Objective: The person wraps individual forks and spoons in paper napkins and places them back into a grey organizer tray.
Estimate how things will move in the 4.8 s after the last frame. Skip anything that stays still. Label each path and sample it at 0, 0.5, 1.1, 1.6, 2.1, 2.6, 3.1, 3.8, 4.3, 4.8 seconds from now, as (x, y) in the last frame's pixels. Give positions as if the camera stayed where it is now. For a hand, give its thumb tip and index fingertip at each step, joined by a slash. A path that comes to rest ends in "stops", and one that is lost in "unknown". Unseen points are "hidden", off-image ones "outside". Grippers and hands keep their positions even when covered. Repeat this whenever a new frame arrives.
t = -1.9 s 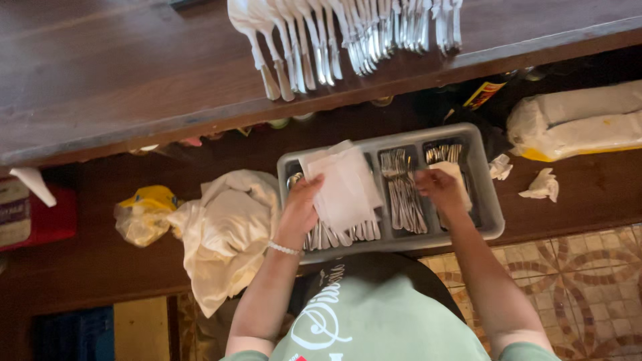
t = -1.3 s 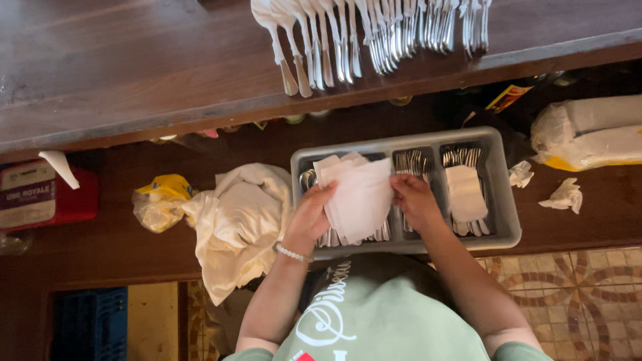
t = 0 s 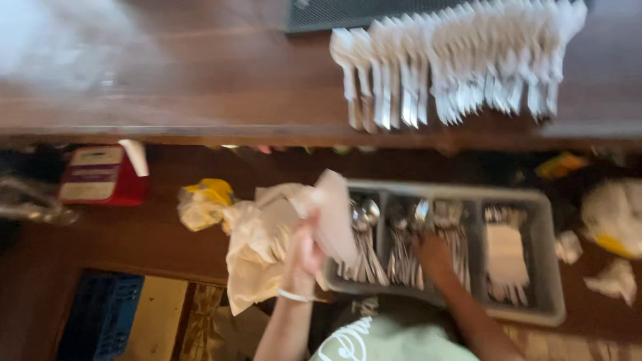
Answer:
white paper napkin: (331, 216) (347, 223) (340, 228) (333, 225) (359, 218) (379, 219) (373, 221) (384, 221) (397, 228) (414, 234)
metal fork and spoon pair: (420, 219) (416, 218) (413, 217) (423, 216) (417, 222) (404, 231) (402, 235) (409, 238) (419, 242) (458, 271)
left hand: (315, 208)/(323, 200) (328, 220)/(339, 212) (325, 222)/(332, 214) (323, 221)/(329, 214) (353, 215)/(360, 212) (361, 211)/(373, 208) (341, 199)/(369, 204) (385, 212)/(395, 206) (398, 232)/(402, 230) (405, 238)/(414, 236)
right hand: (415, 239)/(423, 239) (413, 233)/(415, 235) (411, 233)/(417, 234) (423, 219)/(419, 219) (419, 227)/(418, 227) (409, 241)/(406, 240) (409, 244)/(406, 243) (410, 243)/(408, 244) (422, 249)/(424, 243) (434, 238)/(420, 220)

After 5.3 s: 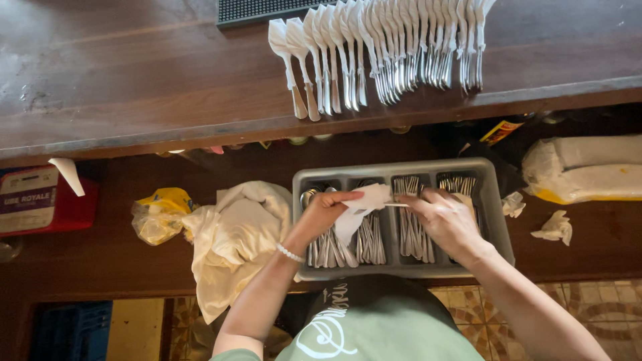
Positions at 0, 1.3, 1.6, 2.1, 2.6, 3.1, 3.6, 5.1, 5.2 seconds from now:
white paper napkin: (361, 208) (390, 215) (425, 191) (424, 193) (395, 198) (380, 202) (387, 210) (456, 226) (455, 230)
metal fork and spoon pair: (396, 205) (409, 196) (454, 180) (454, 189) (426, 195) (404, 223) (414, 238) (478, 255) (469, 254)
left hand: (348, 206)/(362, 194) (367, 207)/(373, 199) (387, 203)/(400, 187) (389, 194)/(403, 183) (368, 195)/(376, 178) (371, 189)/(382, 176) (381, 197)/(397, 188) (452, 220)/(467, 219) (456, 225)/(469, 226)
right hand: (414, 213)/(401, 194) (432, 211)/(435, 201) (392, 231)/(379, 210) (402, 199)/(399, 193) (425, 201)/(422, 180) (401, 230)/(402, 230) (396, 201)/(387, 198) (469, 243)/(468, 232) (463, 235)/(459, 235)

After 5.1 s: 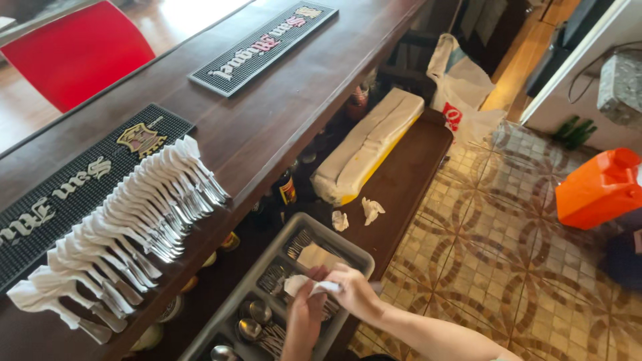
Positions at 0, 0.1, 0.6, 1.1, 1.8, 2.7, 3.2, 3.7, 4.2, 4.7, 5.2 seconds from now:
white paper napkin: (311, 287) (315, 289) (289, 287) (299, 274) (346, 263) (305, 267) (295, 270) (285, 281) (259, 280) (266, 265) (229, 300)
metal fork and spoon pair: (341, 288) (338, 292) (316, 323) (312, 312) (344, 298) (314, 304) (303, 308) (314, 300) (289, 309) (290, 303) (287, 339)
left hand: (308, 284)/(316, 271) (312, 285)/(320, 276) (291, 283)/(297, 273) (284, 284)/(310, 297) (334, 279)/(349, 285) (301, 289)/(313, 303) (285, 294)/(301, 301) (309, 278)/(313, 303) (274, 277)/(280, 302) (286, 273)/(300, 274) (253, 295)/(272, 297)
right hand: (325, 290)/(317, 284) (321, 287)/(321, 288) (334, 316)/(323, 325) (323, 349)/(325, 340) (345, 320)/(340, 313) (315, 338)/(310, 326) (310, 337)/(302, 331) (316, 324)/(318, 311) (301, 327)/(306, 319) (309, 329)/(308, 329) (303, 350)/outside

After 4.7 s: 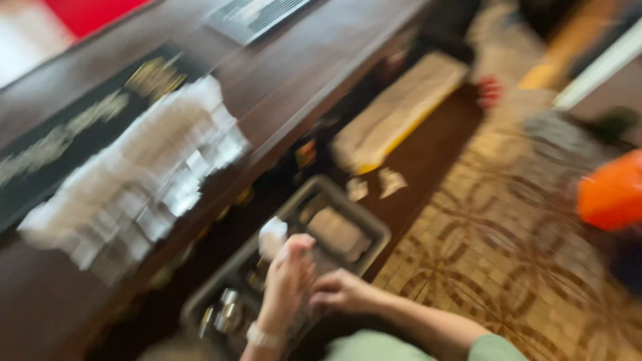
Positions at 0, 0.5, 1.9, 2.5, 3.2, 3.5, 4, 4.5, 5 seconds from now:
white paper napkin: (273, 239) (189, 305) (228, 287) (217, 289) (190, 114) (173, 132) stops
metal fork and spoon pair: (296, 276) (273, 325) (264, 303) (245, 302) (220, 137) (207, 149) stops
folded white paper napkins: hidden hidden hidden hidden hidden hidden (323, 230) (326, 232) (299, 251)
left hand: (293, 248)/(307, 249) (259, 269)/(279, 272) (269, 290)/(269, 285) (264, 294)/(253, 279) (277, 347)/(268, 334) (272, 342)/(268, 333) (283, 326)/(281, 316) (279, 327)/(276, 317) (270, 300)/(268, 288)
right hand: (314, 301)/(313, 301) (308, 323)/(303, 334) (290, 313)/(288, 302) (276, 293)/(268, 269) (219, 114)/(218, 107) (214, 129)/(214, 118) (326, 235)/(325, 229) (330, 233)/(333, 228) (307, 243)/(305, 241)

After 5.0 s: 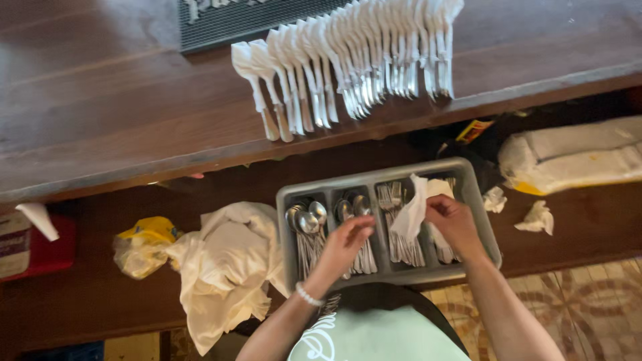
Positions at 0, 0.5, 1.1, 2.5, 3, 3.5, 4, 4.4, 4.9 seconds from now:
folded white paper napkins: (411, 210) (371, 208) (371, 212) (368, 205) (367, 207) (364, 209) (366, 212) (365, 213) (370, 212)
left hand: (368, 232)/(370, 220) (369, 213)/(369, 208) (368, 209)/(369, 206) (361, 208)/(366, 204) (363, 209)/(362, 204) (349, 202)/(362, 196) (355, 204)/(362, 197) (351, 202)/(357, 200) (354, 208)/(364, 204)
right hand: (425, 210)/(424, 207) (387, 211)/(385, 205) (386, 211)/(383, 207) (365, 215)/(376, 197) (377, 205)/(375, 201) (377, 206)/(372, 204) (378, 210)/(377, 206) (381, 207)/(380, 203) (362, 218)/(375, 201)

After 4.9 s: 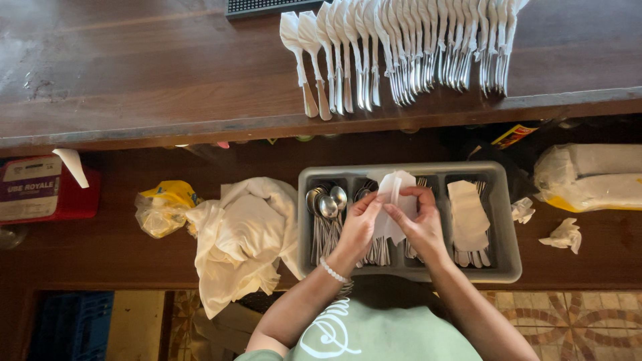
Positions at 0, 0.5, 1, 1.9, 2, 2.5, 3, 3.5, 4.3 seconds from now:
folded white paper napkins: (395, 204) (395, 203) (393, 204) (395, 207) (392, 207) (392, 204) (388, 213) (386, 213) (380, 213)
left hand: (379, 197)/(390, 195) (386, 202)/(394, 197) (388, 200)/(389, 197) (387, 202)/(392, 202) (384, 200)/(389, 199) (369, 194)/(381, 191) (366, 193)/(384, 191) (376, 199)/(385, 191) (374, 201)/(381, 195)
right hand: (387, 208)/(402, 193) (396, 202)/(402, 194) (395, 203)/(400, 197) (394, 204)/(400, 197) (398, 201)/(399, 198) (409, 204)/(409, 198) (399, 212)/(399, 212) (401, 212)/(398, 212) (391, 210)/(391, 203)

